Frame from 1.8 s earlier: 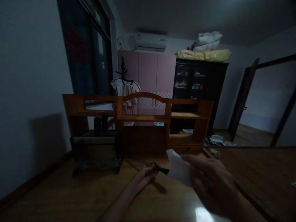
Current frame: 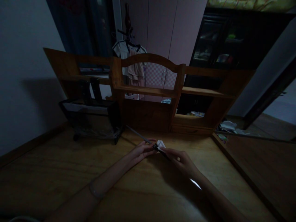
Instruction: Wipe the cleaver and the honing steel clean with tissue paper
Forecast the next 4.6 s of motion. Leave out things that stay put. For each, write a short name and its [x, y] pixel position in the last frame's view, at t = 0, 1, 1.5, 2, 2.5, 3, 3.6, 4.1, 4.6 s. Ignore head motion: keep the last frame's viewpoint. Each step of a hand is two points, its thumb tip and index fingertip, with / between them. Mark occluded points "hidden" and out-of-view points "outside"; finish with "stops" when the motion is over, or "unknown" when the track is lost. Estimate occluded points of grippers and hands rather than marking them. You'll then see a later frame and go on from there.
white tissue paper: [161, 146] [160, 148] [173, 145] [170, 146] [171, 151] [165, 158] [164, 154] [167, 155] [165, 153]
right hand: [169, 155]/[163, 147] [171, 151]/[165, 151] [179, 144]/[175, 140] [173, 150]/[171, 139] [176, 145]/[176, 148] [171, 153]/[170, 153] [171, 150]/[163, 147] [172, 148]/[166, 151] unknown

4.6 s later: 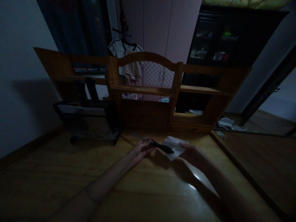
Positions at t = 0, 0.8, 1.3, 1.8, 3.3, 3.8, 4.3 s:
white tissue paper: [165, 152] [162, 149] [177, 150] [167, 154] [170, 154] [170, 153] [170, 151]

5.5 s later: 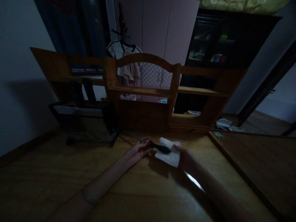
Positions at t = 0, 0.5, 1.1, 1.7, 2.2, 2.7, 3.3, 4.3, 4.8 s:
white tissue paper: [169, 154] [170, 147] [171, 146] [171, 146] [169, 149] [169, 152] [174, 153] [168, 148] [170, 150]
left hand: [148, 143]/[149, 139] [149, 145]/[151, 139] [147, 143]/[149, 139] [150, 147]/[154, 143] [150, 145]/[152, 140] [150, 145]/[151, 139] [151, 146]/[151, 143] [151, 144]/[153, 143] [150, 143]/[151, 141]
right hand: [173, 145]/[166, 146] [177, 141]/[169, 140] [181, 139]/[170, 139] [184, 138]/[170, 139] [174, 143]/[166, 144] [173, 147]/[166, 146] [177, 146]/[169, 145] [168, 153]/[165, 154] [173, 148]/[173, 156]

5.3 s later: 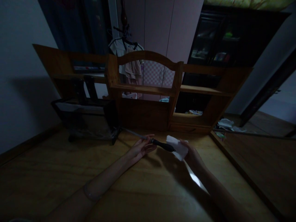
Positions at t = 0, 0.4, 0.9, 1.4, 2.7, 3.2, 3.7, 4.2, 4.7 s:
white tissue paper: [177, 147] [174, 146] [172, 151] [176, 150] [179, 153] [167, 150] [177, 148] [169, 149] [175, 149]
right hand: [181, 141]/[177, 144] [179, 143]/[173, 143] [175, 148]/[172, 151] [181, 147]/[182, 151] [182, 144]/[181, 147] [172, 145]/[165, 145] [181, 143]/[178, 143] [174, 146]/[166, 144] [180, 144]/[177, 144]

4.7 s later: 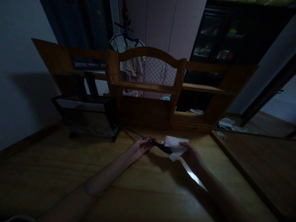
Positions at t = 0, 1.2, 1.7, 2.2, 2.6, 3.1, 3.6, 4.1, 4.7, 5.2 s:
honing steel with black handle: [151, 141] [153, 144] [154, 145] [155, 148] [154, 144] [154, 144] [153, 141] stops
white tissue paper: [175, 147] hidden [170, 151] [174, 149] [168, 149] [180, 137] [173, 143] [172, 146] [168, 149] [168, 151]
left hand: [149, 139]/[150, 138] [151, 140]/[152, 138] [152, 141]/[153, 139] [155, 143]/[156, 142] [153, 141]/[154, 139] [152, 139]/[155, 137] stops

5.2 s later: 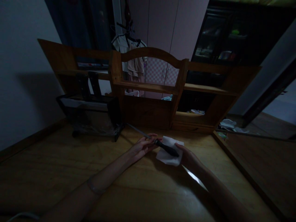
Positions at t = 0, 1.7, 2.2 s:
honing steel with black handle: [156, 141] [152, 136] [155, 141]
white tissue paper: [170, 150] [183, 144] [176, 146]
left hand: [154, 139]/[156, 136] [148, 134]/[151, 130] [152, 138]/[156, 134]
right hand: [175, 143]/[167, 142] [189, 138]/[182, 135] [177, 146]/[172, 143]

